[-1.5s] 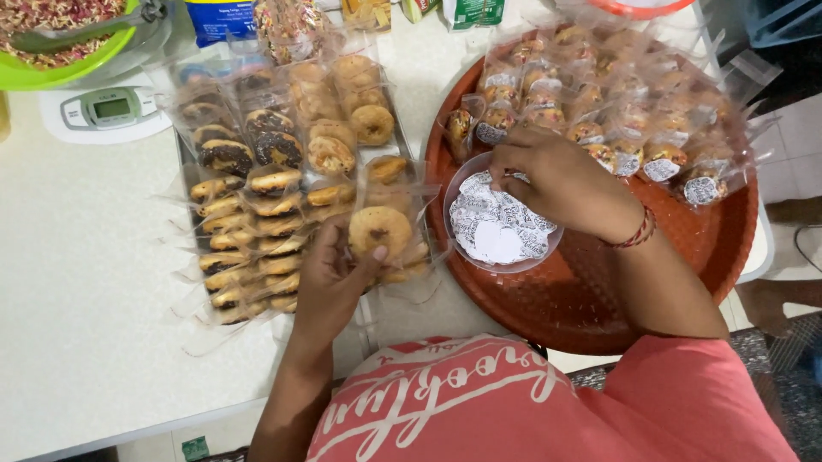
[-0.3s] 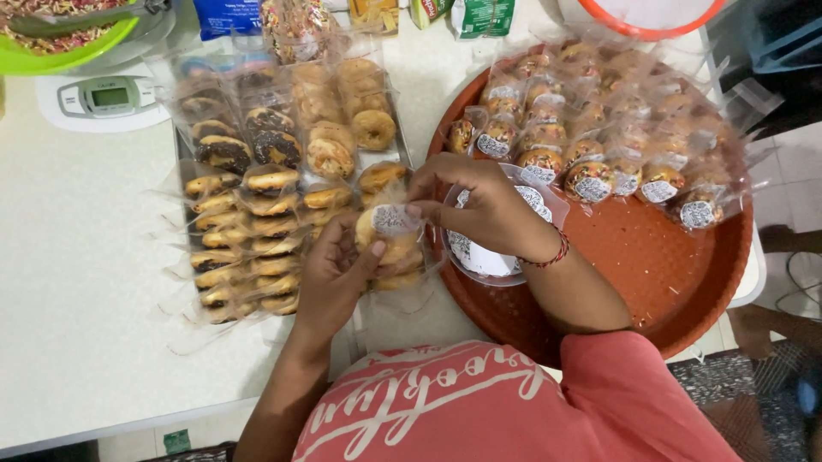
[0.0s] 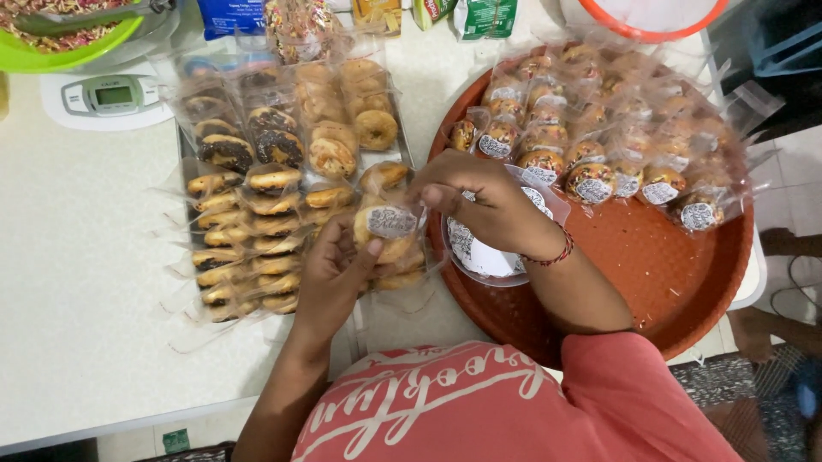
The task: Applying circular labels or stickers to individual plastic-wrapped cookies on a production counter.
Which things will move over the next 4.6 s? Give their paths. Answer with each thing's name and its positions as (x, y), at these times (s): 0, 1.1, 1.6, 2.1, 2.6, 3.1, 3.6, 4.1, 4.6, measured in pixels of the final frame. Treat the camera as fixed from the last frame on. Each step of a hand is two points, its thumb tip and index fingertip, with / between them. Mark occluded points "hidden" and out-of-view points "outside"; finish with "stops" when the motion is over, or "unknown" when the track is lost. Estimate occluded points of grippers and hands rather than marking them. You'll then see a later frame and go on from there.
plastic-wrapped plain donut: (385, 227) (401, 172) (374, 156) (373, 167) (376, 165) (380, 162) stops
plastic-wrapped mottled donut: (331, 155) (331, 155) (331, 155) (331, 155) (331, 155) (321, 135) (337, 238) (329, 223) (341, 222)
left hand: (374, 241)/(374, 219) (363, 251)/(330, 202) (322, 254)/(322, 257) (308, 255)/(318, 253) (295, 257)/(264, 239) (302, 256)/(241, 223) (358, 256)/(331, 235) (346, 238)/(322, 226) (340, 238)/(327, 216)
right hand: (415, 188)/(404, 204) (422, 185)/(417, 117) (396, 167)/(372, 146) (405, 189)/(395, 176) (333, 132)/(331, 116) (326, 145)/(337, 141) (491, 207)/(488, 196) (500, 220)/(496, 188) (502, 178)/(499, 172)

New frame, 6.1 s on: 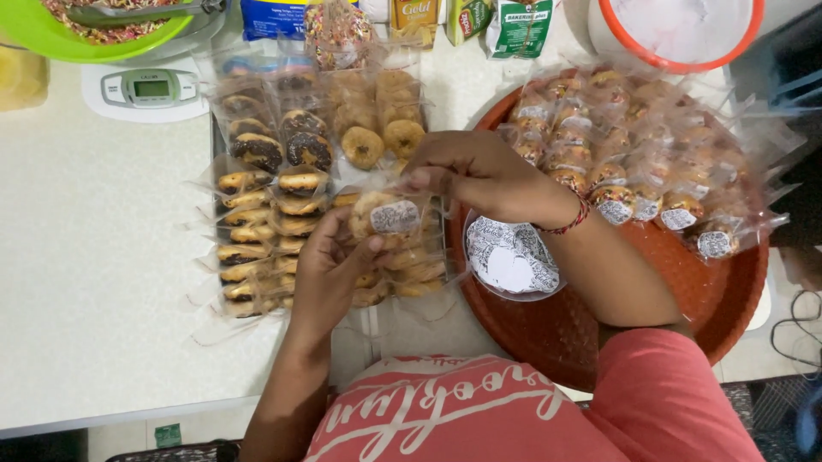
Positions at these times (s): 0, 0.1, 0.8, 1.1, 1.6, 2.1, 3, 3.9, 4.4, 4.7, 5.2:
plastic-wrapped mottled donut: (384, 219) (382, 218) (360, 208) (370, 128) (354, 185) stops
plastic-wrapped plain donut: (403, 137) (403, 137) (403, 137) (403, 137) (403, 137) (388, 178) (360, 254) (390, 258) (382, 258) (384, 256) (374, 248)
white printed label: (394, 216) (392, 216) (373, 207) (379, 134) hidden hidden hidden hidden hidden hidden hidden
white printed label: hidden hidden hidden hidden hidden hidden hidden (518, 183) (428, 222) (403, 245) (394, 248)
left hand: (378, 239)/(370, 208) (375, 239)/(368, 209) (363, 231)/(348, 200) (294, 222)/(253, 187) (281, 240)/(285, 243) (287, 245)/(288, 243) (379, 267)/(361, 251) (395, 275)/(377, 226) (383, 278)/(364, 226) (382, 277)/(364, 229) (374, 267)/(351, 223)
right hand: (410, 173)/(404, 192) (420, 166)/(402, 185) (387, 223)/(360, 113) (394, 135)/(379, 97) (368, 192)/(361, 176) (359, 118)/(361, 81) (516, 222)/(510, 214) (534, 183)/(526, 165) (438, 211)/(427, 194) (414, 230)/(411, 225) (464, 185)/(430, 226)

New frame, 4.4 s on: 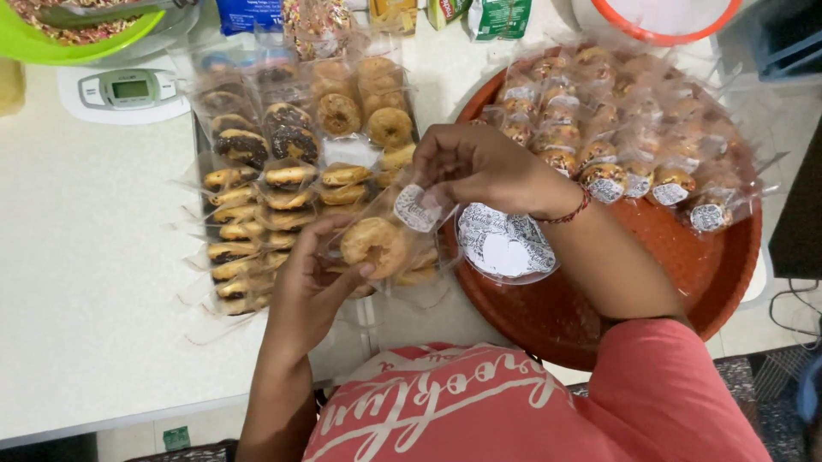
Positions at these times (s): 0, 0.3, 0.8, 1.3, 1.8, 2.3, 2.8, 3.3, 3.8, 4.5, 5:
plastic-wrapped plain donut: (374, 248) (376, 245) (364, 238) (367, 238) (365, 237) (345, 207) (334, 129) (344, 160) (338, 164) (349, 164) (349, 164)
plastic-wrapped plain donut: (389, 127) (389, 127) (389, 127) (389, 127) (389, 127) (389, 127) (389, 127) (389, 127) (389, 127) (375, 203) (366, 255)
white printed label: (416, 208) (393, 232) (383, 236) (384, 243) (378, 248) (360, 216) hidden hidden hidden hidden hidden
left hand: (375, 267)/(353, 216) (373, 266)/(354, 219) (365, 256)/(339, 214) (367, 259)/(340, 214) (367, 256)/(341, 213) (352, 228)/(313, 192) (263, 248)/(262, 254) (238, 259)/(253, 264) (233, 267)/(244, 267) (339, 261)/(265, 214) (384, 268)/(365, 241)
right hand: (425, 196)/(414, 180) (402, 216)/(399, 211) (447, 166)/(418, 212) (431, 184)/(407, 229) (427, 201)/(423, 238) (370, 222)/(352, 111) (355, 148)/(335, 119) (310, 124)/(320, 141) (324, 184)/(313, 164) (386, 137)/(400, 138) (485, 211)/(478, 211)

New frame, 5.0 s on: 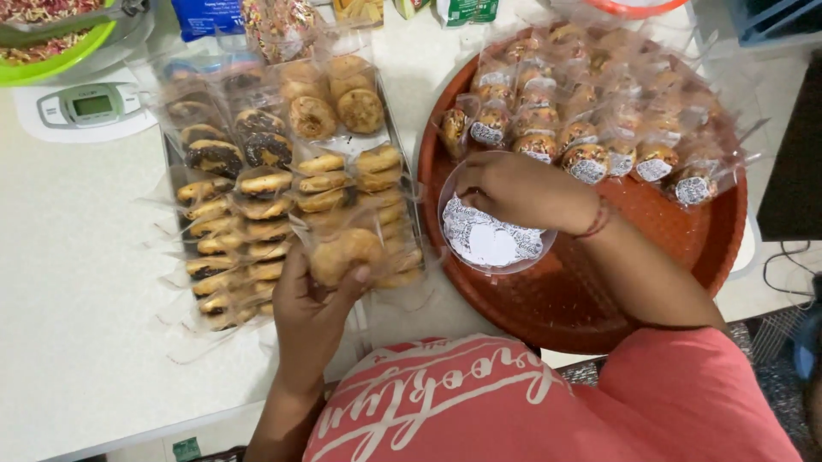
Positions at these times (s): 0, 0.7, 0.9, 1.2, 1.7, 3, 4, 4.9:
plastic-wrapped plain donut: (347, 257) (356, 256) (383, 268) (394, 276) (395, 266) (362, 115) (364, 144) (364, 144)
plastic-wrapped browned donut: (361, 110) (361, 110) (361, 110) (361, 110) (361, 110) (361, 110) (361, 110) (337, 252)
white printed label: hidden (477, 182) (462, 178) (421, 239) (400, 259) hidden hidden hidden
left hand: (363, 270)/(343, 243) (370, 273)/(353, 231) (384, 285)/(380, 239) (389, 281)/(398, 245) (397, 293)/(387, 231) (285, 267)/(276, 248) (304, 275)/(299, 255) (361, 274)/(332, 231)
right hand: (464, 203)/(458, 203) (483, 179)/(481, 181) (468, 168)/(468, 156) (425, 219)/(417, 222) (407, 191)/(410, 215) (381, 123)/(371, 105) (378, 93)/(371, 59) (487, 220)/(477, 211)

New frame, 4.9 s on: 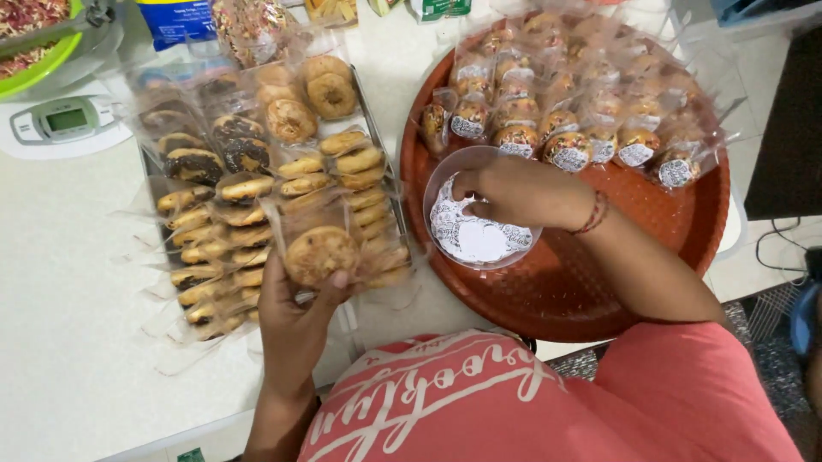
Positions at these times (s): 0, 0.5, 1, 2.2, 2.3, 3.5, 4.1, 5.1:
plastic-wrapped browned donut: (321, 255) (318, 255) (335, 259) (354, 271) (355, 270) (351, 81) (336, 136) (335, 133)
plastic-wrapped mottled donut: (292, 121) (292, 121) (292, 121) (292, 121) (292, 121) (292, 121) (292, 121) (312, 250)
white printed label: hidden hidden hidden (358, 255) (358, 258) (352, 95) hidden hidden
left hand: (343, 276)/(313, 235) (334, 272)/(315, 245) (345, 278)/(330, 237) (366, 298)/(357, 248) (367, 294)/(358, 247) (303, 267)/(280, 236) (290, 271)/(280, 248) (340, 284)/(313, 223)
right hand: (470, 215)/(460, 207) (472, 193)/(469, 196) (489, 166)/(475, 164) (375, 196)/(362, 227) (379, 195)/(364, 227) (362, 90)/(362, 79) (328, 166)/(324, 125) (342, 245)/(326, 215)

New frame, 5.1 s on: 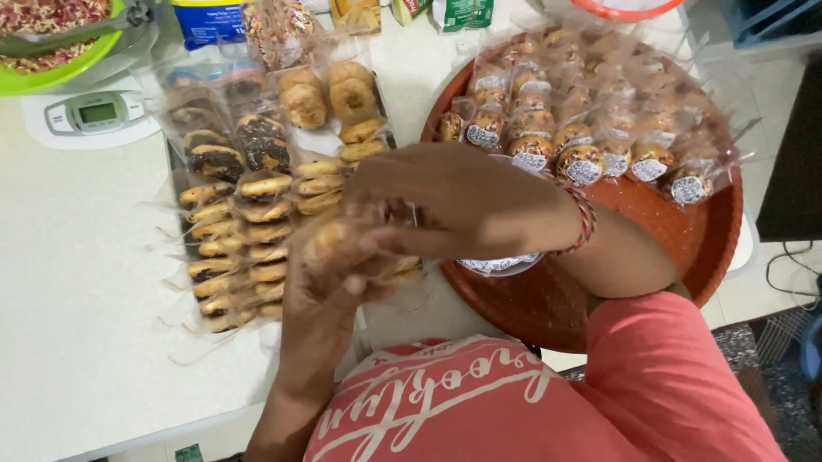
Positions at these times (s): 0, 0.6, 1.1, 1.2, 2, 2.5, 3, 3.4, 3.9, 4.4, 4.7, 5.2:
plastic-wrapped mottled donut: (334, 244) (348, 249) (390, 266) (393, 270) (377, 252) (377, 251) (373, 245) (305, 99) (311, 157) (317, 145) (315, 128) (303, 129)
white printed label: hidden hidden (456, 198) (443, 224) (395, 243) (387, 250) (379, 260) (312, 121) (318, 125) (324, 129) (327, 131) hidden
left hand: (360, 278)/(334, 218) (354, 268)/(345, 235) (384, 290)/(378, 249) (386, 295)/(381, 249) (370, 278)/(364, 238) (371, 274)/(364, 234) (371, 273)/(355, 230) (321, 269)/(310, 246) (308, 275)/(302, 255) (300, 273)/(293, 251) (310, 274)/(303, 253) (296, 278)/(289, 258)
right hand: (369, 237)/(353, 208) (455, 191)/(469, 178) (457, 175)/(445, 171) (449, 197)/(431, 198) (444, 175)/(417, 215) (434, 211)/(412, 227) (387, 265)/(356, 165) (328, 111)/(333, 102) (320, 170)/(296, 147) (328, 121)/(345, 131) (319, 133)/(308, 103) (325, 135)/(289, 106)

